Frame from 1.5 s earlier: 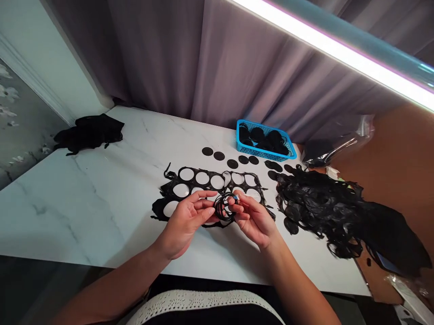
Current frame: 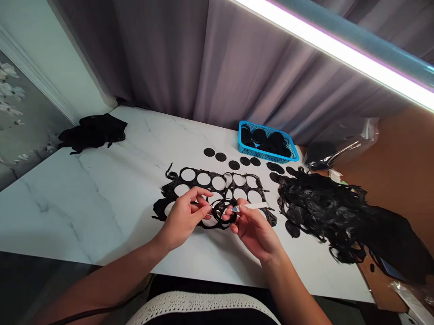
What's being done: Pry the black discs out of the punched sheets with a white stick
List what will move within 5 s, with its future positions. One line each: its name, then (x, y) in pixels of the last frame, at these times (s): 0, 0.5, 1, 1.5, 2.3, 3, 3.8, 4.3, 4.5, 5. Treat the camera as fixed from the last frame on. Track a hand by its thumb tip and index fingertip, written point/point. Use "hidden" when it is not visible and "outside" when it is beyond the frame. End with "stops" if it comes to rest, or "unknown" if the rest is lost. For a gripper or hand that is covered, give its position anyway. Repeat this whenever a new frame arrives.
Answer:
white stick tool: (251, 207) (263, 223) (303, 227) (263, 205) (239, 203) (211, 227) (224, 184) (223, 189) (227, 189) (227, 193)
bunch of thin black rings: (224, 212) (256, 223) (287, 222) (246, 205) (220, 201) (200, 210) (209, 186) (204, 201) (208, 202) (212, 208)
left hand: (213, 206)/(212, 198) (268, 190)/(278, 177) (309, 195)/(309, 221) (240, 183)/(246, 190) (188, 222)/(196, 215) (181, 244)/(191, 231) (192, 230)/(198, 214) (195, 205)/(195, 195) (199, 203)/(202, 196) (203, 199)/(208, 200)
right hand: (239, 206)/(242, 213) (270, 221)/(267, 226) (309, 224)/(302, 232) (265, 202)/(267, 210) (218, 206)/(224, 212) (193, 229)/(197, 235) (208, 191)/(215, 196) (211, 192)/(217, 197) (215, 191)/(218, 194) (216, 198)/(219, 202)

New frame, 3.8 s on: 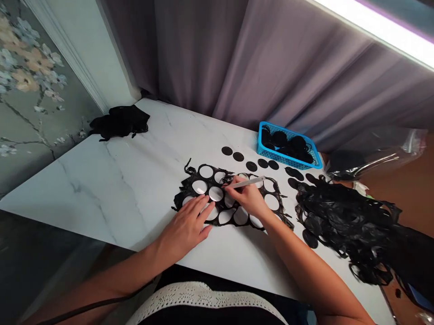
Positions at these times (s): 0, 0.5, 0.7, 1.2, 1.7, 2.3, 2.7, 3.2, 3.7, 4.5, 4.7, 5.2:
white stick tool: (244, 183) (247, 187) (250, 188) (250, 192) (256, 187) (260, 185) (257, 185) (263, 184) (273, 174) (291, 157) (265, 168) (258, 179)
black sheet with empty round holes: (229, 197) (229, 197) (229, 197) (229, 197) (229, 197) (229, 197) (229, 197) (229, 197) (229, 197) (240, 190) (242, 197) (242, 197)
bunch of thin black rings: (228, 183) (225, 197) (229, 199) (234, 206) (234, 199) (242, 191) (239, 192) (245, 188) (252, 184) (270, 164) hidden hidden
single thin black ring: hidden hidden hidden hidden (218, 194) (215, 196) (216, 195) (258, 185) hidden hidden hidden hidden
left hand: (208, 225)/(215, 210) (216, 201)/(215, 191) (221, 199)/(222, 192) (225, 195)/(229, 197) (212, 184)/(212, 193) (205, 185)/(211, 191) (205, 184)/(214, 190) (246, 169)/(257, 180) (341, 223)/(336, 219) (288, 210)/(294, 201) (276, 230)/(282, 228) (235, 215)/(241, 197)
right hand: (227, 188)/(233, 194) (235, 190)/(239, 195) (238, 189)/(239, 193) (239, 196)/(241, 200) (242, 188)/(241, 192) (247, 182)/(248, 187) (244, 183)/(245, 188) (245, 180)/(242, 186) (259, 176)/(258, 181) (271, 157)/(274, 161) (248, 171)/(252, 174) (243, 179)/(245, 184)

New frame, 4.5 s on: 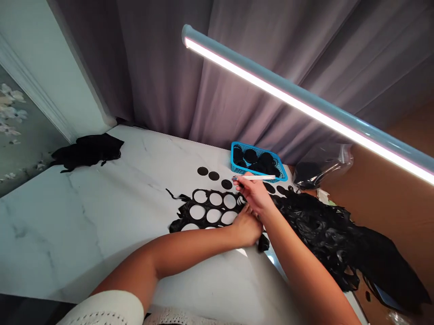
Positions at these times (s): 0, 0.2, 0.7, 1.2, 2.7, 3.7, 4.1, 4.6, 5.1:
white stick tool: (255, 178) (236, 189) (232, 200) (245, 181) hidden (242, 188) (243, 183) (213, 196) (205, 217)
bunch of thin black rings: (239, 185) hidden hidden hidden (224, 184) (223, 191) (223, 185) (202, 193) (201, 197)
left hand: (264, 229)/(269, 218) (252, 253)/(259, 250) (213, 241)/(218, 220) (209, 241)/(216, 220) (214, 181)/(218, 180) (220, 186)/(216, 191) (199, 199)/(202, 197) (193, 224)/(198, 212) (194, 227)/(197, 214)
right hand: (238, 179)/(243, 182) (221, 194)/(225, 196) (219, 202)/(220, 206) (239, 183)/(238, 186) (233, 181)/(235, 182) (232, 190)/(236, 195) (224, 185)/(229, 189) (200, 201)/(204, 205) (204, 201)/(202, 205)

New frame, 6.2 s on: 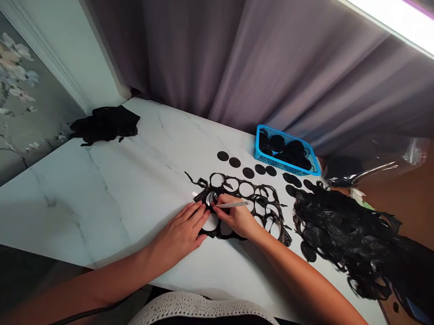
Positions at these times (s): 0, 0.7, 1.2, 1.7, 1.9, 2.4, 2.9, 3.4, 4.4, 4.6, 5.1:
white stick tool: (231, 205) (278, 175) (251, 207) (240, 233) (252, 206) (296, 183) (233, 222) (229, 230) (228, 236) (222, 245) (296, 189)
bunch of thin black rings: (216, 198) (259, 173) (230, 200) (231, 201) (245, 189) (263, 184) (209, 222) (207, 223) (207, 222) (208, 223) (236, 208)
left hand: (206, 231)/(209, 213) (212, 227)/(211, 209) (222, 239)/(228, 222) (221, 241)/(229, 224) (218, 241)/(228, 224) (216, 226)/(226, 216) (193, 246)/(202, 234) (194, 249)/(204, 235) (193, 247)/(204, 236) (192, 247)/(203, 237) (193, 243)/(206, 236)
right hand: (215, 207)/(221, 213) (257, 173)/(262, 180) (233, 209)/(241, 216) (228, 217)/(229, 224) (249, 194)/(248, 200) (271, 179)/(280, 185) (213, 227)/(221, 233) (210, 231)/(217, 239) (211, 233)/(216, 241) (209, 237)/(210, 245) (273, 183)/(279, 193)

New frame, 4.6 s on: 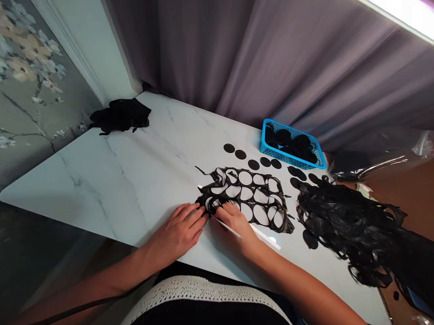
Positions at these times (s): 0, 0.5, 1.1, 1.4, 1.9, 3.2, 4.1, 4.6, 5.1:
white stick tool: (227, 227) (298, 176) (329, 156) (326, 155) (324, 155) (317, 168) (296, 140) (353, 172) outside
black sheet with empty round holes: (244, 196) (244, 196) (244, 196) (244, 196) (244, 196) (244, 196) (249, 193) (295, 201) (356, 211)
black sheet filled with discs: (121, 116) (121, 116) (121, 116) (121, 116) (121, 116) (121, 116) (121, 116) (121, 116) (123, 104)
bunch of thin black rings: (214, 207) (241, 191) (288, 164) (286, 156) (283, 156) (281, 157) (277, 132) hidden hidden
left hand: (199, 226)/(209, 218) (200, 222)/(211, 216) (299, 169)/(306, 153) (290, 152)/(286, 146) (275, 134)/(283, 144) (281, 148)/(283, 140) (238, 182)/(236, 187) (207, 131)/(207, 127) (155, 91)/(154, 97)
right hand: (214, 219)/(215, 226) (277, 170)/(281, 180) (307, 159)/(306, 165) (306, 153)/(304, 158) (305, 153)/(304, 158) (288, 167)/(296, 174) (274, 145)/(277, 149) unknown

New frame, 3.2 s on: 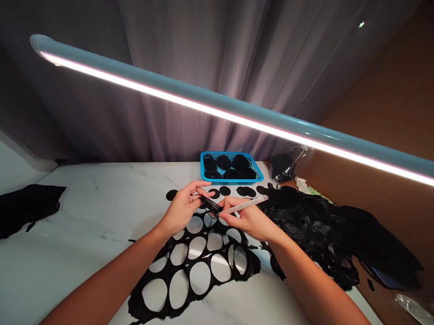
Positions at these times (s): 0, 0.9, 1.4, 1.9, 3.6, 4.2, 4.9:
white stick tool: (244, 206) (226, 176) (279, 191) (355, 214) (281, 238) (231, 233) (287, 314)
black sheet with empty round holes: (193, 259) (200, 258) (245, 247) (296, 235) (296, 235) hidden hidden
black sheet filled with discs: (28, 208) (28, 208) (28, 208) (24, 205) (74, 273) (146, 271) (186, 268)
bunch of thin black rings: (212, 205) (209, 174) hidden hidden hidden hidden hidden
left hand: (209, 196)/(211, 184) (184, 249)/(183, 257) (128, 206)/(131, 200) (48, 188)/(54, 192) (81, 233)/(102, 220) (118, 248)/(135, 234) outside/(143, 321)
right hand: (220, 215)/(230, 219) (211, 187)/(215, 189) unknown

